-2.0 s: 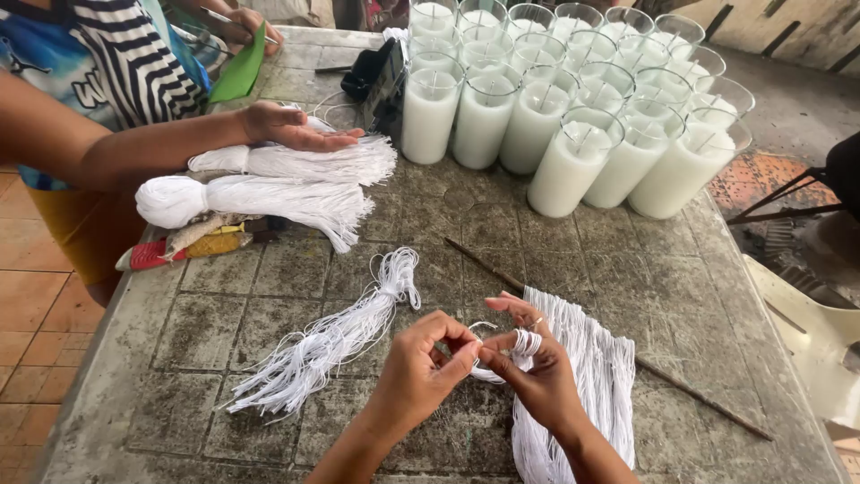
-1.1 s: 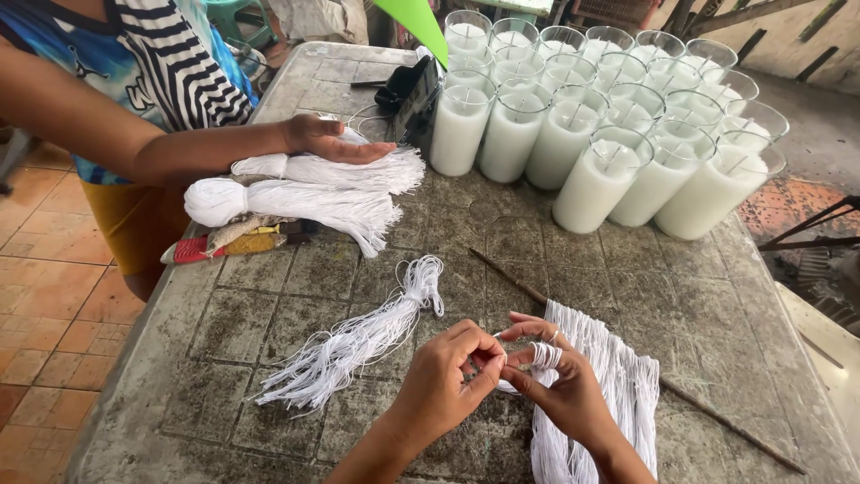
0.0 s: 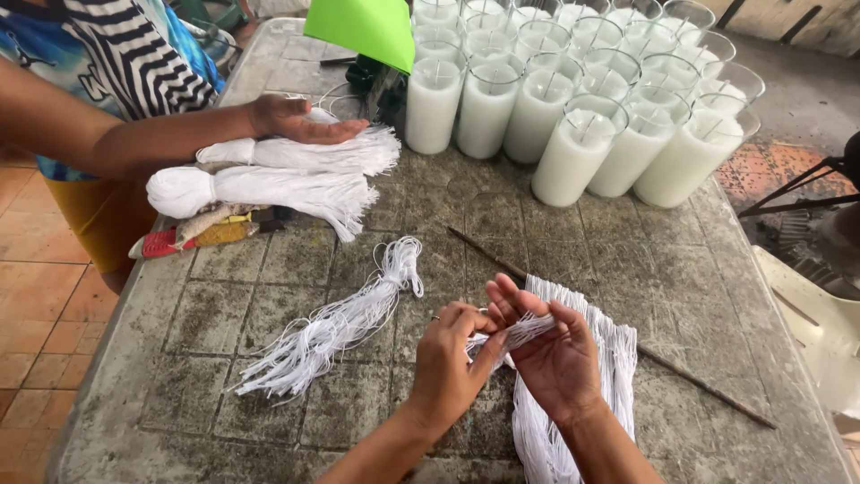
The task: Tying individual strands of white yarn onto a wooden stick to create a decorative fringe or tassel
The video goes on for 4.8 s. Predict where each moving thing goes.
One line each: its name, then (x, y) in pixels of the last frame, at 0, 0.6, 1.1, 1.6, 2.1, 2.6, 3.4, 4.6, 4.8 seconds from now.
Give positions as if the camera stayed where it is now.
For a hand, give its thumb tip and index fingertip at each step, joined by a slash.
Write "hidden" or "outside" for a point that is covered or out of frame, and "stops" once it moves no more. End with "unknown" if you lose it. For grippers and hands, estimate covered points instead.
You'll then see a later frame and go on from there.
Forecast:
loose knotted bundle of white yarn: (344, 320) (344, 320) (344, 320) (396, 305) (410, 330) (313, 258) (339, 298) stops
small bunch of looped white yarn strands: (519, 333) (492, 363) (531, 321) (555, 314) (546, 311) (561, 403) (546, 334) (553, 365) (557, 357)
single white yarn strand: hidden hidden hidden hidden hidden (417, 382) (457, 348) (509, 332) (491, 331)
left hand: (501, 338)/(490, 331) (494, 345)/(489, 342) (502, 343)/(507, 347) (431, 303)/(435, 285) (451, 335)/(461, 323) (331, 275)/(326, 248) (442, 314)/(453, 272) (460, 362)/(469, 377) (433, 358)/(435, 382)
right hand: (550, 304)/(517, 293) (515, 326)/(472, 337) (586, 292)/(556, 272) (522, 314)/(511, 306) (511, 320)/(507, 326) (560, 436)/(577, 450) (516, 334)/(510, 336) (567, 290)/(559, 293) (579, 286)/(574, 293)

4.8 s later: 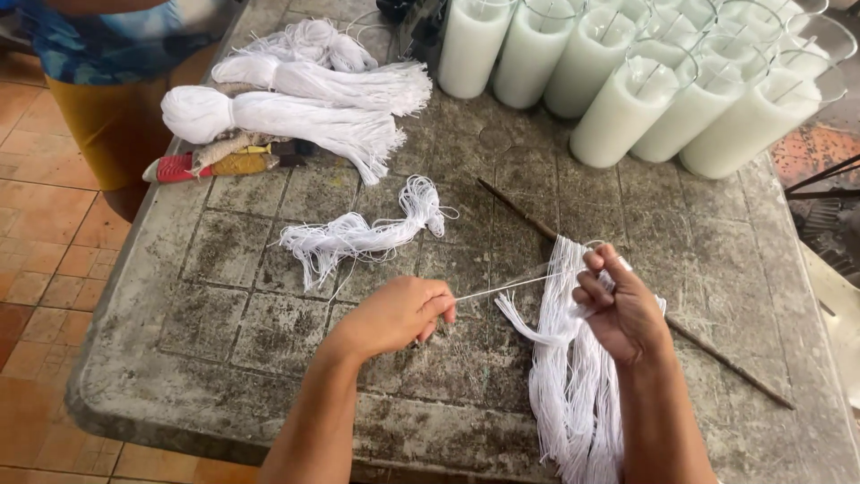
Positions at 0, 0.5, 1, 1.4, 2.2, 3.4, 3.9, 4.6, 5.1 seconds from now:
small bunch of looped white yarn strands: (575, 317) (583, 312) (600, 312) (495, 317) (515, 314) (590, 314) (566, 281) (550, 308) (536, 304)
single white yarn strand: (511, 285) (492, 283) (476, 290) (449, 331) (470, 320) (476, 285) (486, 290) (494, 315) (458, 340)
left hand: (449, 306)/(448, 330) (425, 291)/(419, 287) (424, 328)/(408, 319) (446, 338)/(438, 335) (465, 325)/(464, 324) (405, 296)/(403, 292) (461, 318)/(451, 324) (502, 367)/(515, 369) (478, 332)/(478, 322)
right hand: (609, 247)/(602, 254) (634, 242)/(628, 249) (649, 246)/(674, 242) (459, 345)/(451, 318) (471, 334)/(467, 324) (614, 255)/(597, 282) (534, 290)/(528, 302) (495, 324)/(491, 319) (492, 340)/(494, 327)

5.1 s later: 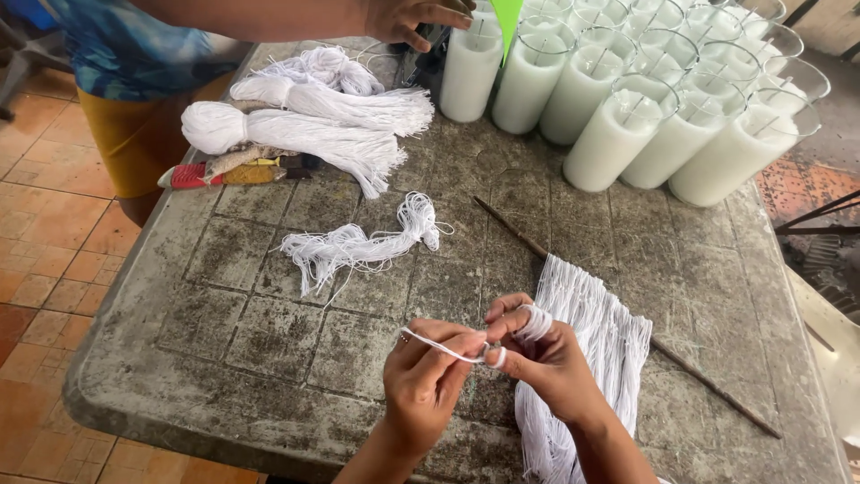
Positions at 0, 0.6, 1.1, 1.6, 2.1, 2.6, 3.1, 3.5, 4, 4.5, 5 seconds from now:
small bunch of looped white yarn strands: (535, 324) (538, 315) (544, 320) (537, 320) (531, 318) (513, 323) (533, 311) (530, 323) (522, 329) (514, 331) (553, 293)
single white yarn strand: (460, 355) (484, 329) (482, 331) (478, 330) (478, 326) (466, 329) (478, 317) (486, 329) hidden hidden hidden
left hand: (479, 348)/(479, 337) (490, 348)/(482, 351) (477, 343)/(465, 343) (467, 336)/(457, 325) (468, 331)/(468, 330) (448, 323)/(453, 323) (461, 335)/(464, 337) (479, 328)/(471, 320) (500, 332)/(494, 327) (512, 338)/(495, 302) (449, 243)/(426, 215)
right hand: (491, 357)/(494, 345) (497, 336)/(501, 330) (491, 339)/(494, 331) (486, 339)/(495, 316) (491, 327)/(491, 312) (490, 324)/(484, 339) (496, 324)/(491, 309) (491, 339)/(491, 342) (546, 301)/(516, 282) (552, 298)/(509, 279) (657, 272)/(655, 290)

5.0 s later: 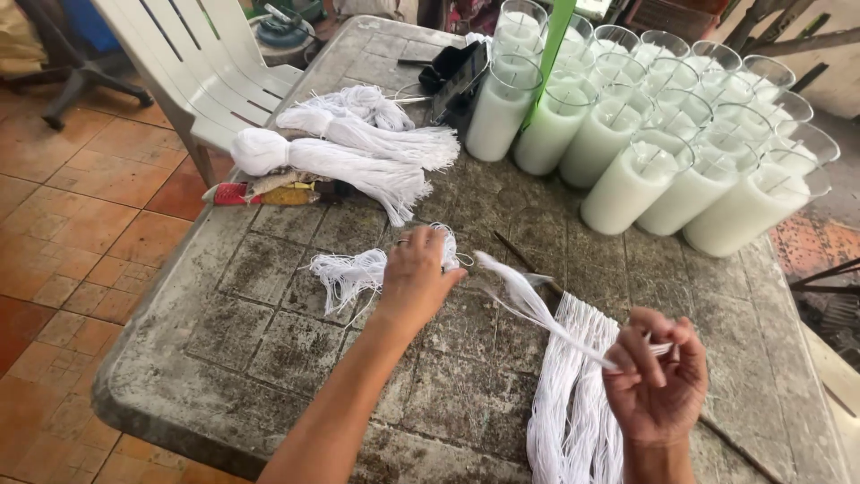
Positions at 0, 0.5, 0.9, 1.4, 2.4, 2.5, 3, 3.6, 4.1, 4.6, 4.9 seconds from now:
loose knotted bundle of white yarn: (383, 269) (427, 300) (395, 278) stops
small bunch of looped white yarn strands: (571, 339) (554, 342) (580, 369) (581, 357) (608, 376) (620, 383) (528, 346) (533, 340) (541, 341) (672, 344) (657, 328)
single white yarn strand: hidden hidden (491, 299) (520, 369) (525, 329) (511, 341) (487, 336) (472, 330) (495, 344) (556, 309) (529, 299)
left hand: (469, 281)/(448, 251) (478, 317)/(481, 306) (398, 267)/(406, 254) (517, 319)/(529, 293) (459, 332)/(458, 353) (443, 325)/(439, 334) (456, 344)/(448, 345) (431, 315)/(424, 318) (486, 342)/(479, 344) (486, 314)/(498, 323) (459, 288)/(453, 285)
right hand: (675, 326)/(673, 344) (532, 335)/(510, 332) (615, 386)/(628, 400) (539, 364)/(528, 368) (649, 306)/(637, 309) (612, 312)/(625, 311) (493, 360)/(493, 332) (500, 352)/(510, 349) (496, 356)/(498, 329) (621, 315)/(626, 319) (600, 318)/(622, 290)

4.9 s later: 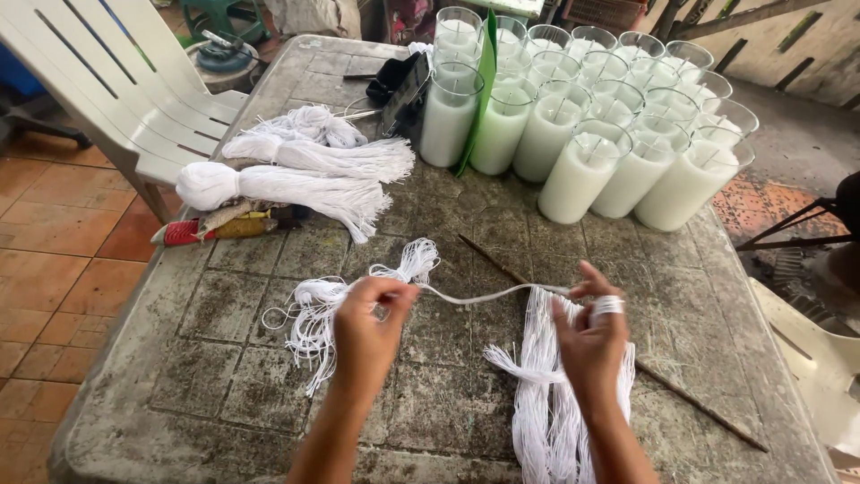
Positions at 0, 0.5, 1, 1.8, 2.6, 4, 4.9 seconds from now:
small bunch of looped white yarn strands: (606, 308) (544, 334) (548, 335) (535, 330) (525, 336) (515, 334) (506, 345)
single white yarn strand: (484, 297) (490, 322) (510, 345) (482, 326) (490, 334) (476, 351) hidden
left hand: (413, 296)/(407, 295) (470, 335)/(482, 333) (502, 368)/(511, 375) (463, 331)/(463, 345) (490, 345)/(486, 332) (475, 340)/(478, 344) (513, 350)/(494, 346)
right hand: (554, 306)/(570, 276) (494, 334)/(493, 332) (503, 336)/(497, 332) (499, 337)/(500, 334) (500, 335)/(487, 335) (490, 340)/(481, 333) (525, 316)/(504, 305)

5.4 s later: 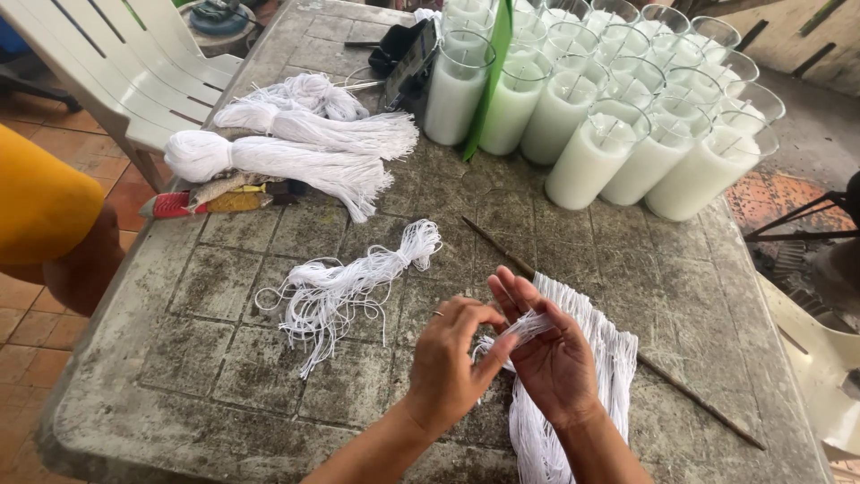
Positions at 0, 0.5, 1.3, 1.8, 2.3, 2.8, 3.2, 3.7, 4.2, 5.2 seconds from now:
loose knotted bundle of white yarn: (353, 280) (353, 280) (353, 280) (382, 298) (403, 299) (352, 257) (369, 289) stops
small bunch of looped white yarn strands: (521, 332) (515, 340) (552, 350) (546, 296) (571, 302) (551, 340) (614, 296) (574, 281) (477, 319) (487, 301)
single white yarn strand: hidden hidden hidden hidden (508, 299) (486, 393) (514, 304) (467, 310) (447, 317) (435, 317)
left hand: (507, 334)/(494, 328) (509, 345)/(505, 325) (486, 343)/(489, 348) (434, 292)/(437, 290) (431, 301)/(440, 291) (381, 265)/(369, 232) (477, 328)/(490, 340) (407, 314)/(402, 310) (424, 324)/(416, 325) (387, 326)/(379, 332)
right hand: (546, 304)/(518, 283) (508, 332)/(478, 302) (726, 342)/(683, 345) (514, 292)/(506, 277) (532, 307)/(530, 307) (515, 367)/(513, 361) (563, 281)/(564, 285) (528, 292)/(546, 292) (445, 348)/(439, 308) (458, 323)/(467, 316)

